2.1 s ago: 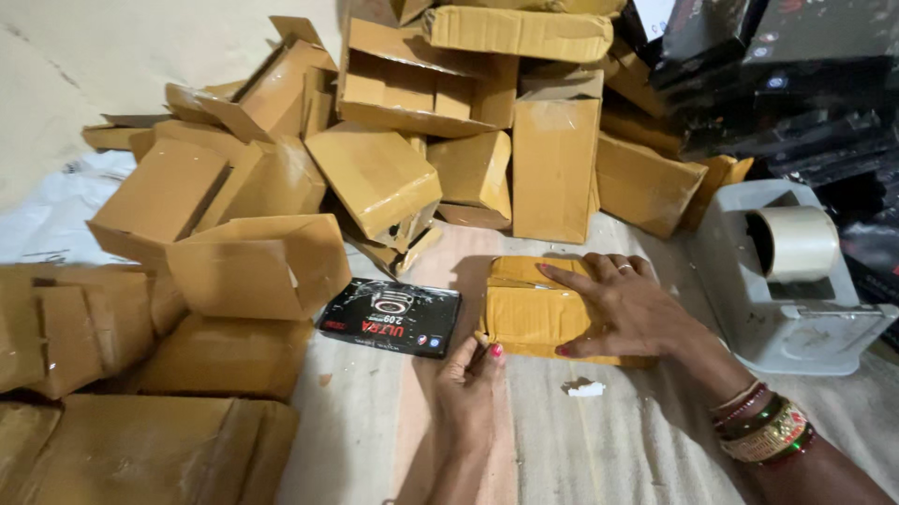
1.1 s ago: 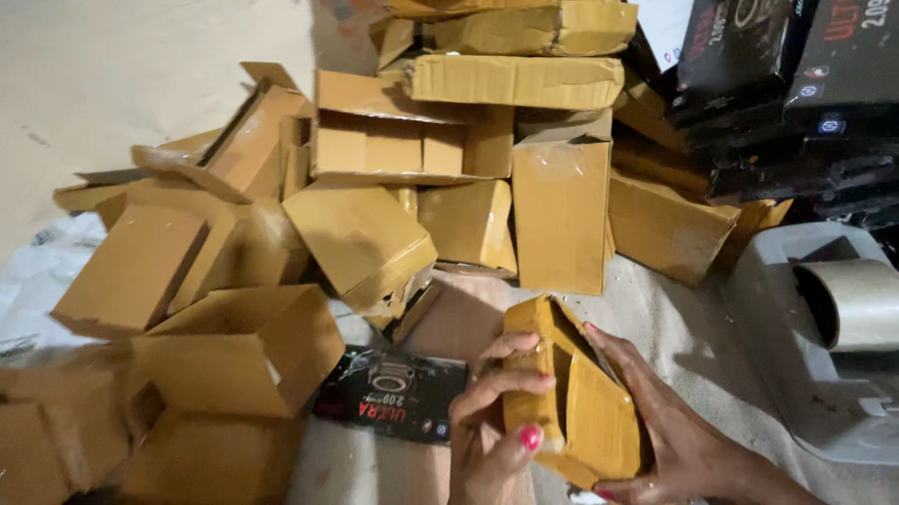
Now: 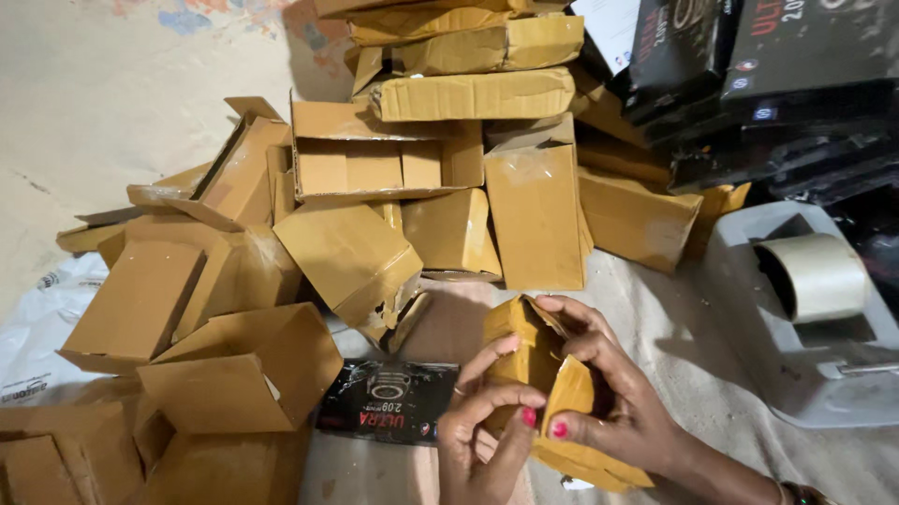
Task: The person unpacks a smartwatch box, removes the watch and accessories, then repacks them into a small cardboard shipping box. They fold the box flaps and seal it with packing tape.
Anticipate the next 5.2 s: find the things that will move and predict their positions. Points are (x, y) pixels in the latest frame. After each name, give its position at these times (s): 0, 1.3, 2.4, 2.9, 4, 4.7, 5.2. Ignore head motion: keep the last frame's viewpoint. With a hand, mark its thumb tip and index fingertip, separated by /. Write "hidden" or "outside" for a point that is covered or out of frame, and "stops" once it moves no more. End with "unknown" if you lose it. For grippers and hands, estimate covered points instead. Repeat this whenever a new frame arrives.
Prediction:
small yellow-brown cardboard shipping box: (559, 393) (579, 454) (549, 438) (549, 434) (567, 440) stops
strip of clear packing tape: hidden hidden hidden hidden (851, 334) (896, 422) (611, 421)
left hand: (528, 419)/(539, 398) outside/(473, 428) (615, 503)/(530, 388) outside/(559, 380) outside/(579, 388) outside/(579, 388) outside/(581, 394)
right hand: (553, 427)/(558, 371) (501, 483)/(500, 443) outside/(554, 394) (599, 498)/(579, 414) (894, 338)/outside outside (641, 413)/(661, 399)

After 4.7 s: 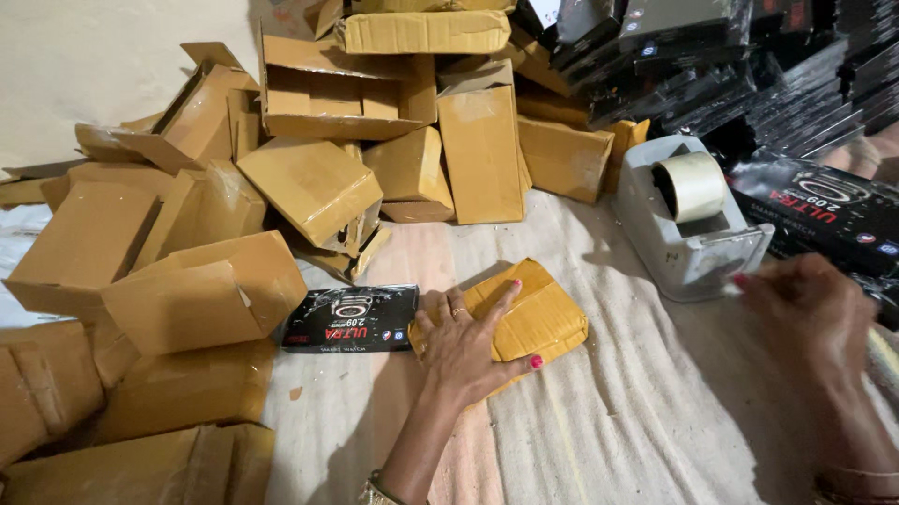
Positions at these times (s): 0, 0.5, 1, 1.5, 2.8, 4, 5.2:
strip of clear packing tape: (733, 275) (539, 300) (535, 298) hidden hidden hidden hidden
strip of clear packing tape: hidden hidden hidden hidden (725, 248) (505, 323) (490, 324)
left hand: (541, 369)/(514, 281) (545, 371)/(516, 287) (544, 369)/(508, 282) (545, 369)/(481, 278) (540, 370)/(481, 281) (538, 371)/(465, 287) (520, 381)/(443, 302)
right hand: (747, 280)/(760, 280) (561, 288)/(576, 278) (540, 290)/(573, 198) (499, 267)/(501, 230) (752, 252)/(752, 261) (503, 317)/(517, 233) (477, 273)/(484, 271)

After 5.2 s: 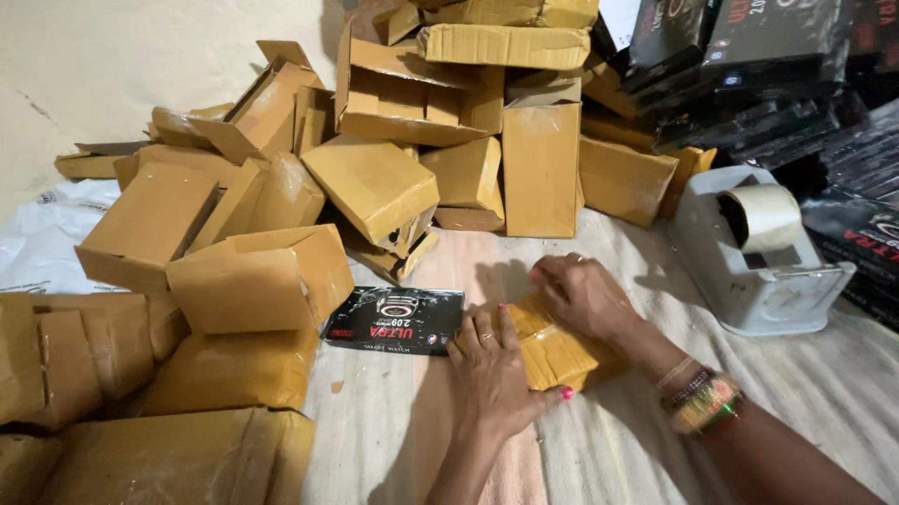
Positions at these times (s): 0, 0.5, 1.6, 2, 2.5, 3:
small yellow-brown cardboard shipping box: (545, 341) (574, 338) (570, 342) (575, 338) (576, 334) (575, 329)
strip of clear packing tape: (541, 334) (565, 335) (561, 336) (558, 335) (572, 318) (573, 310)
left hand: (569, 395)/(494, 307) (593, 400)/(541, 326) (584, 423)/(536, 363) (568, 412)/(533, 364) (568, 409)/(532, 368) (564, 400)/(523, 344)
right hand: (533, 281)/(537, 280) (569, 317)/(561, 292) (564, 363)/(560, 309) (566, 373)/(558, 309) (788, 262)/(828, 251) (827, 274)/(817, 277)

